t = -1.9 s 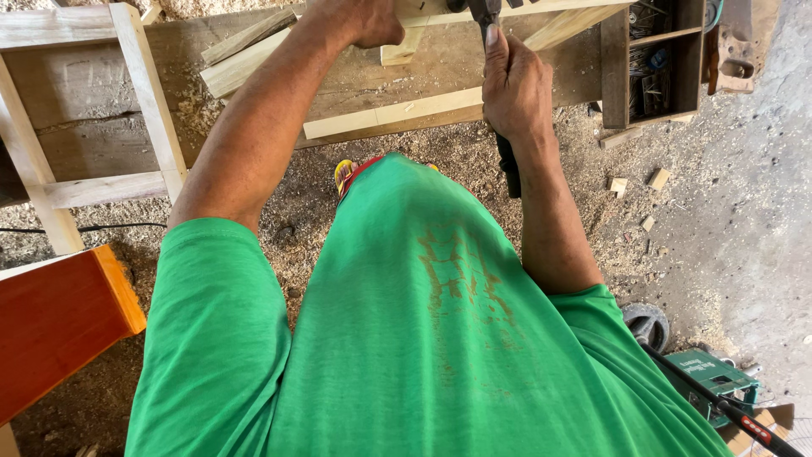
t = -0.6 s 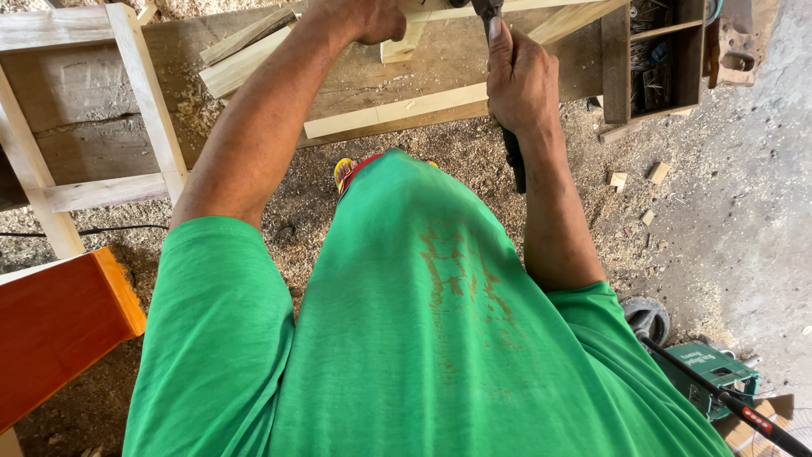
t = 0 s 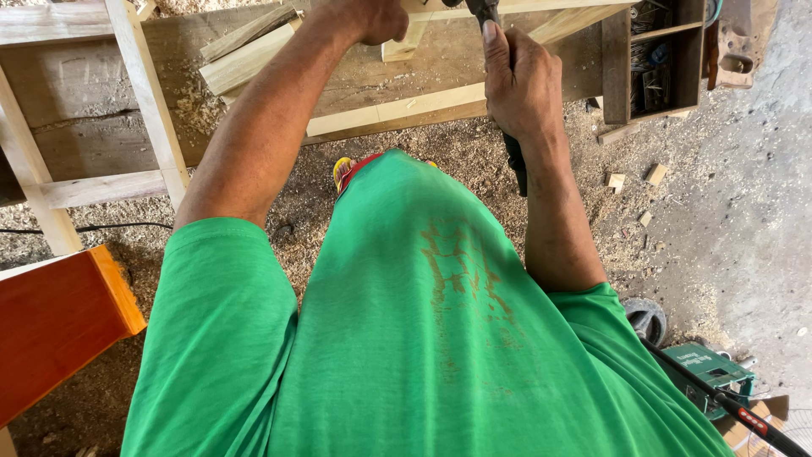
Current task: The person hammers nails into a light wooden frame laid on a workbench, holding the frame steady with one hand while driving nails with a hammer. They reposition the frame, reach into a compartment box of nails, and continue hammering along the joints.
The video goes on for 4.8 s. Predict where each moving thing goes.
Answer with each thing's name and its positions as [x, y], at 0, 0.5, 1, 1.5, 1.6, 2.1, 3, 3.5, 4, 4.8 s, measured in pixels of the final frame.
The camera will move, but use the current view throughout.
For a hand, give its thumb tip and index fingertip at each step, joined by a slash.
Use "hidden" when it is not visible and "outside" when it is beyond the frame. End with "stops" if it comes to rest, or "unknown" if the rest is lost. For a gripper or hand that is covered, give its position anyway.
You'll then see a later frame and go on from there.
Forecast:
claw hammer with black handle: [502, 79] [499, 70] [502, 57] [480, 38] [494, 26] [490, 36] [691, 2] [508, 28] outside [449, 12]
light wooden rail with two crosspieces: [520, 8] outside outside outside outside outside outside outside outside outside
left hand: [393, 23]/[379, 32] [408, 20]/[391, 15] [407, 15]/outside [403, 11]/outside [406, 1]/outside outside [419, 10]/outside [409, 16]/[394, 1] outside outside
right hand: [492, 28]/[489, 65] [487, 19]/[488, 59] [502, 15]/[499, 53] [533, 15]/[515, 40] [504, 7]/[495, 26] [493, 15]/[488, 33] [656, 5]/[597, 21] outside outside outside

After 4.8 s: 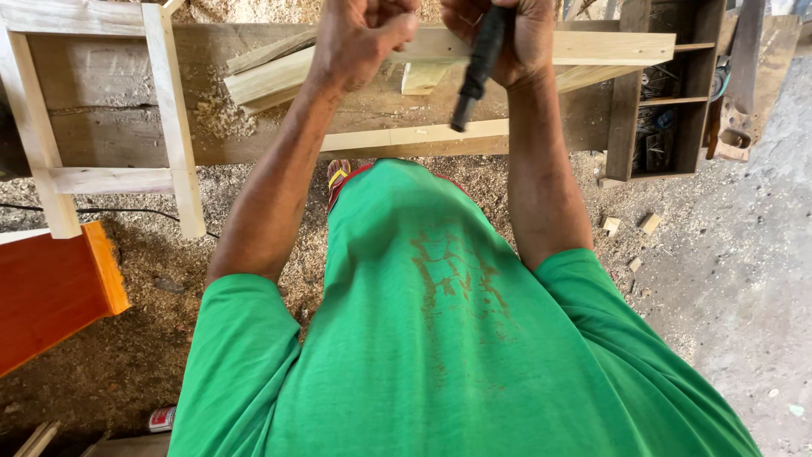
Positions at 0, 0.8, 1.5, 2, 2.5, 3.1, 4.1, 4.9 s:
claw hammer with black handle: [483, 57] [525, 120] [490, 110] [479, 98] [483, 91] [481, 92] [559, 97] [496, 76]
light wooden rail with two crosspieces: [558, 48] [558, 48] [558, 48] [558, 48] [558, 48] [558, 48] [504, 45] [518, 39]
left hand: [410, 21]/[409, 17] [440, 28]/[437, 20] [435, 34]/[432, 27] [443, 27]/[433, 28] [444, 26]/[440, 24] [436, 33]/[437, 32] [417, 84]/[418, 24] [412, 55]/[421, 33]
right hand: outside [510, 95]/[517, 83] [478, 106]/[487, 90] [487, 80]/[488, 117] [490, 80]/[489, 115] [491, 83]/[488, 116] [572, 69]/[539, 100] [507, 73]/[503, 109]

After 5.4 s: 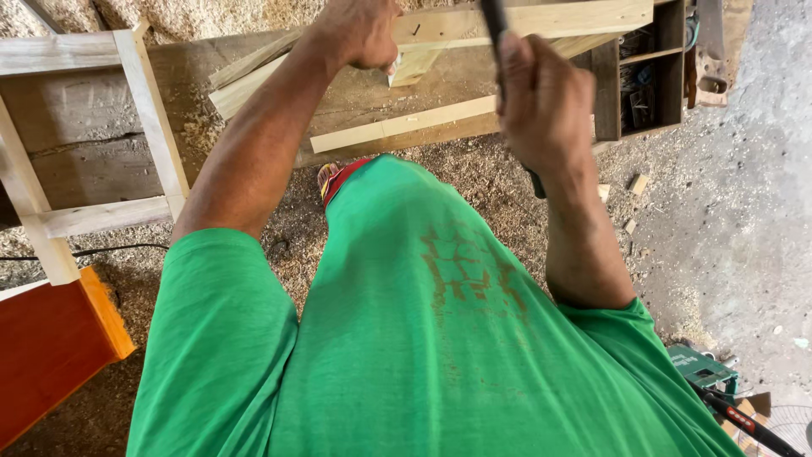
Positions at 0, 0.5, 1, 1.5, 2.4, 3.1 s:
claw hammer with black handle: [504, 63] [467, 70] [481, 71] [466, 57] [714, 147] [465, 69]
light wooden rail with two crosspieces: [476, 24] [484, 27] [491, 29] [500, 27] [488, 25] [495, 24]
right hand: [514, 50]/[506, 88] [472, 64]/[473, 100] [487, 62]/[486, 98] [478, 70]/[483, 105] [789, 138]/[682, 138] [471, 85]/[478, 89]

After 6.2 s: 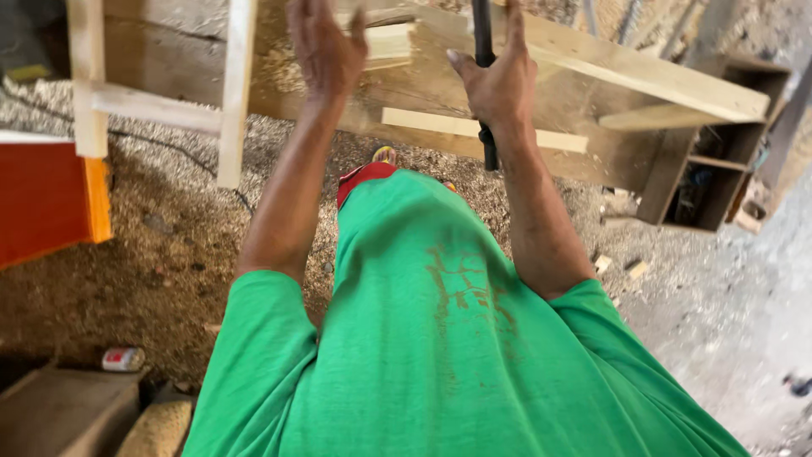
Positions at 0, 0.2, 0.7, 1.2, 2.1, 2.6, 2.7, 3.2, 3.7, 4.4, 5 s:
claw hammer with black handle: [485, 61] [436, 50] [431, 43] [528, 49] [695, 156] [657, 142] stops
light wooden rail with two crosspieces: [596, 58] [596, 58] [596, 58] [596, 58] [575, 208] [572, 173] [607, 156] [698, 100] [657, 88] [653, 94] [723, 109]
ladder-like pale wooden frame: [162, 63] [162, 63] [173, 63] [196, 55] stops
left hand: [363, 10]/outside [286, 54]/[219, 23] [268, 61]/[258, 44] [481, 50]/outside [560, 204]/[533, 189] [569, 209]/[566, 173] [583, 184]/[584, 153] [633, 121]/[671, 71] [624, 104]/[637, 72] [647, 133]/[659, 106] [711, 87]/[713, 87]
right hand: [453, 49]/outside [430, 31]/[472, 5] [429, 56]/outside [518, 41]/[515, 33] [625, 152]/[631, 155] [600, 135]/[609, 136] [624, 131]/[621, 140] [670, 135]/[677, 123] [711, 113]/[705, 121] [724, 121]/[734, 123] [632, 118]/[640, 121]

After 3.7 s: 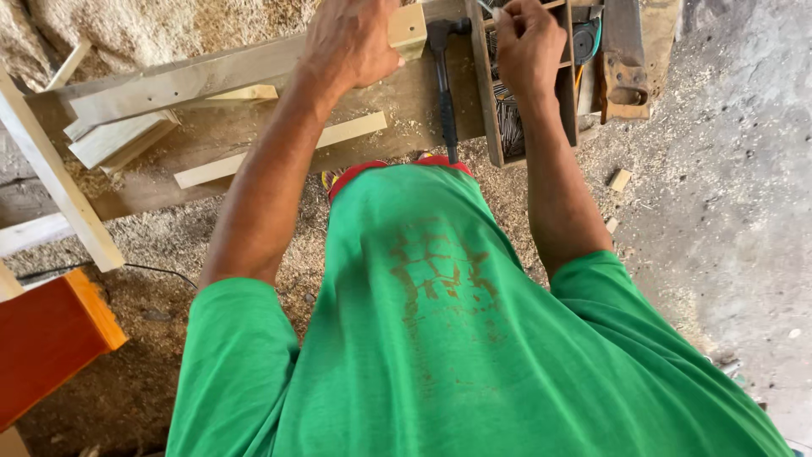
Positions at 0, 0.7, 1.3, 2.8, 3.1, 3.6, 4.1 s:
claw hammer with black handle: [443, 79] [443, 79] [443, 79] [534, 101] [553, 116] [600, 223] [650, 201]
light wooden rail with two crosspieces: [247, 67] [254, 74] [239, 79] hidden [251, 85] [250, 82] [247, 76]
left hand: [392, 51]/[384, 13] [432, 69]/[426, 36] outside unknown
right hand: [505, 9]/[507, 19] [457, 30]/[467, 27] [449, 48]/[464, 46] [514, 81]/[530, 95] [532, 94]/[542, 79] [610, 115]/[610, 116] [612, 104]/[629, 112]

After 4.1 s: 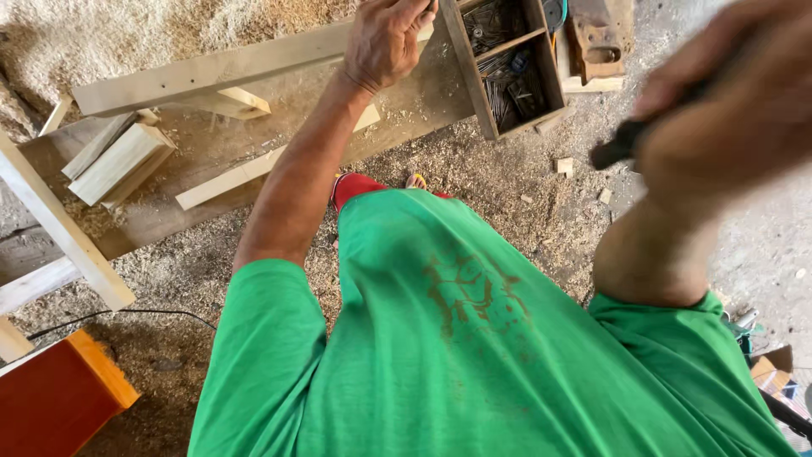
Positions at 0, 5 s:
claw hammer with black handle: [653, 117] [280, 90]
light wooden rail with two crosspieces: [251, 63] [3, 128]
left hand: [429, 6]/[429, 9] [206, 42]/[206, 42]
right hand: [608, 21]/[621, 32] [289, 82]/[317, 103]

